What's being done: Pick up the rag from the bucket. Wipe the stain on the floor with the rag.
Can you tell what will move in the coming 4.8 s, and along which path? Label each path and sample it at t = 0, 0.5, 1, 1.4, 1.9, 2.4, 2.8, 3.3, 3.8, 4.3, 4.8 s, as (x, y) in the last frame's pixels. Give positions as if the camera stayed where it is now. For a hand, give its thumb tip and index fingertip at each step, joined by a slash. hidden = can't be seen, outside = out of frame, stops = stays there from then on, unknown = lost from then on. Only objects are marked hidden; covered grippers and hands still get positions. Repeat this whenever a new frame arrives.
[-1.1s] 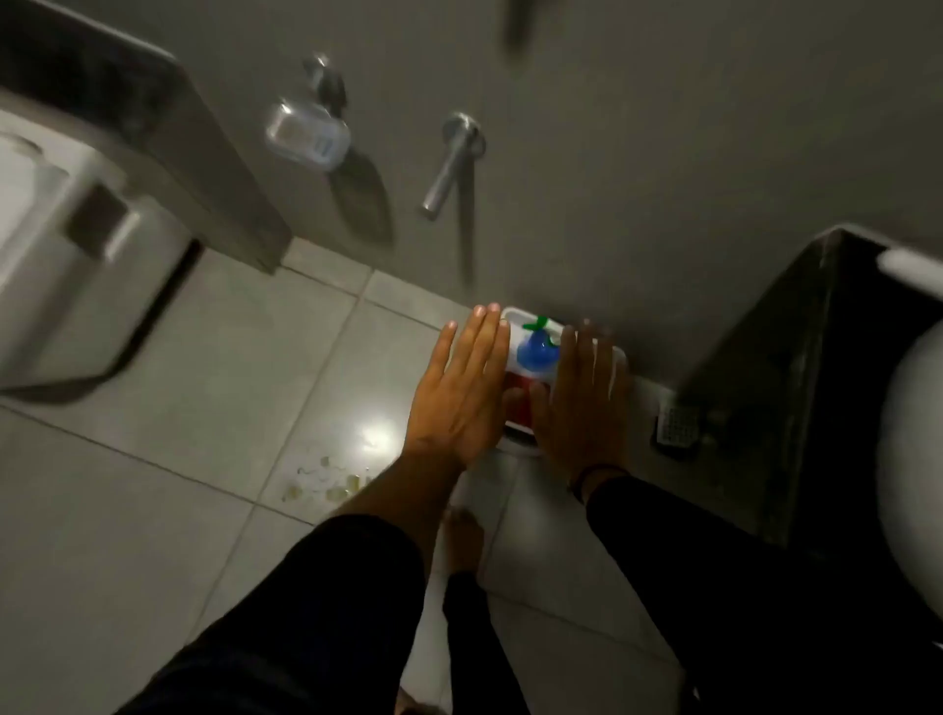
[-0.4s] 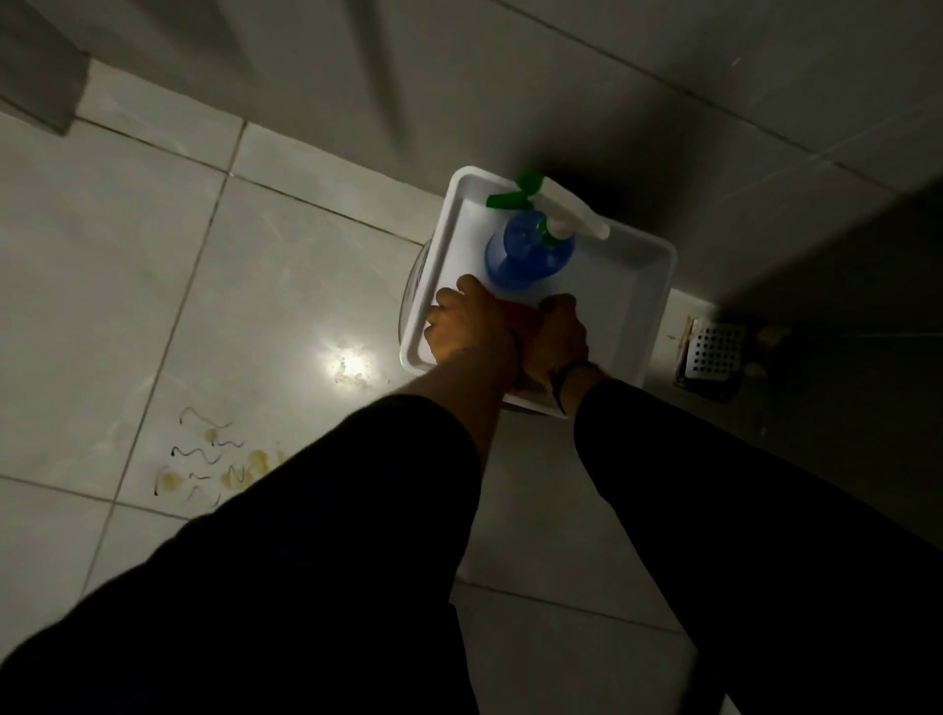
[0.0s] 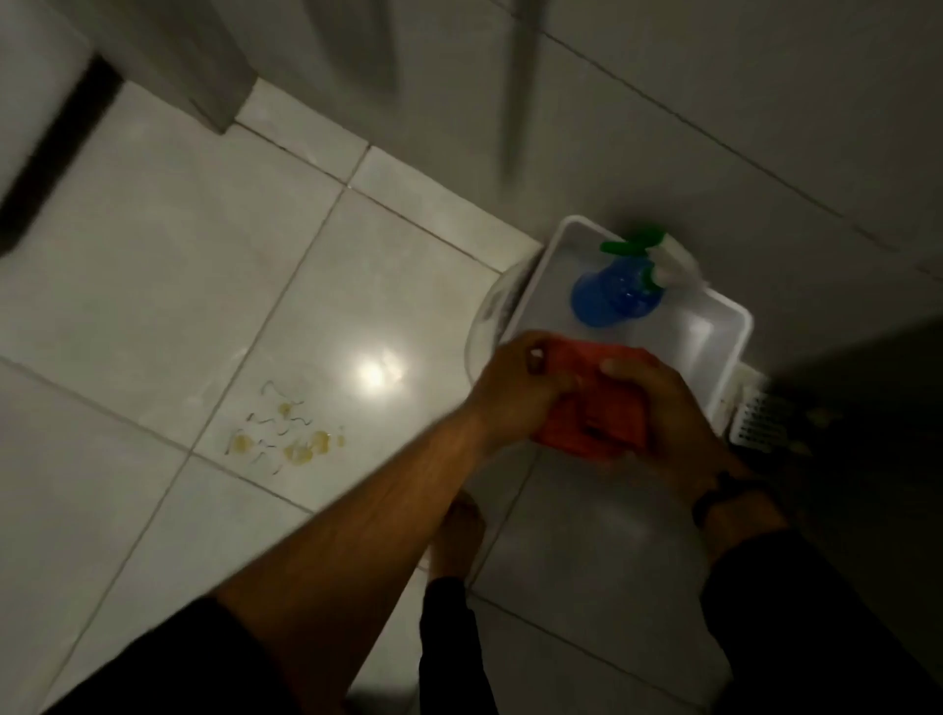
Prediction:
red rag: (592, 398) (269, 494) (232, 417) (216, 456) (310, 406) (321, 483) (266, 416) (313, 361) (296, 433) (195, 430) (240, 484)
left hand: (566, 381)/(556, 348) (212, 494)/(175, 477) (209, 509)/(171, 496) stops
right hand: (580, 371)/(559, 362) (270, 469)/(261, 472) (231, 426)/(217, 388) (226, 480)/(204, 443) (314, 409)/(320, 368) (320, 492)/(330, 448) (274, 432)/(280, 390) (312, 349)/(333, 319) (288, 434)/(300, 392) (203, 444)/(180, 417) (253, 510)/(229, 483)

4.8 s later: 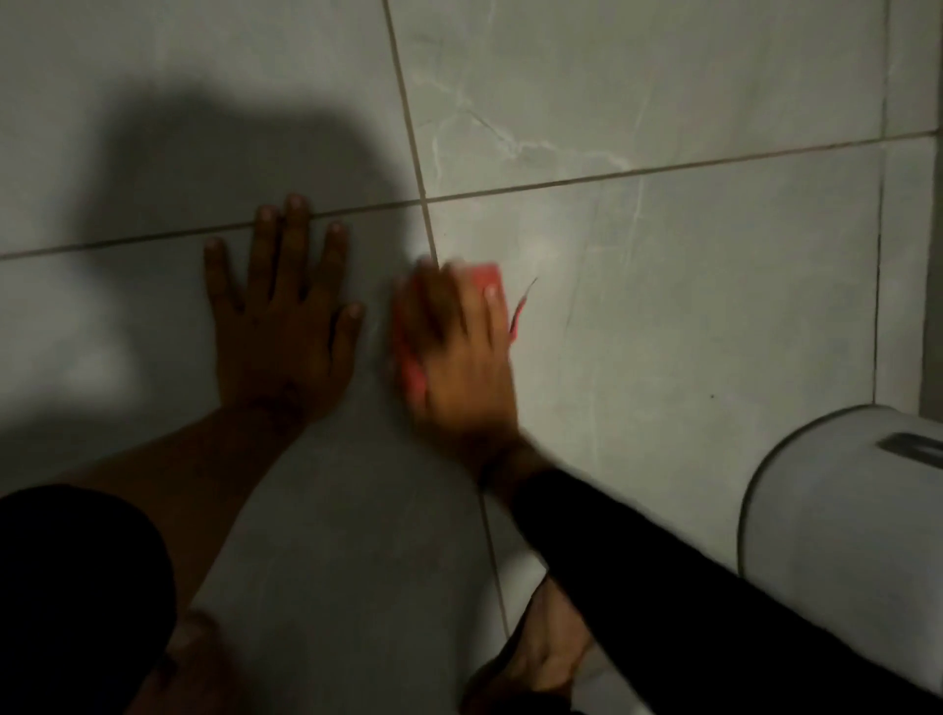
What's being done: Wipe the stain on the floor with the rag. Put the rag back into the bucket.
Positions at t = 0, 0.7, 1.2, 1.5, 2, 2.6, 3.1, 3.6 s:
red rag: (449, 324) (512, 371) (535, 200) (616, 243) (634, 407) (466, 540) outside outside
right hand: (410, 372)/(423, 301) (461, 373)/(502, 319) (467, 221)/(504, 158) (565, 244)/(607, 187) (593, 414)/(634, 384) (560, 544)/(538, 515) outside outside

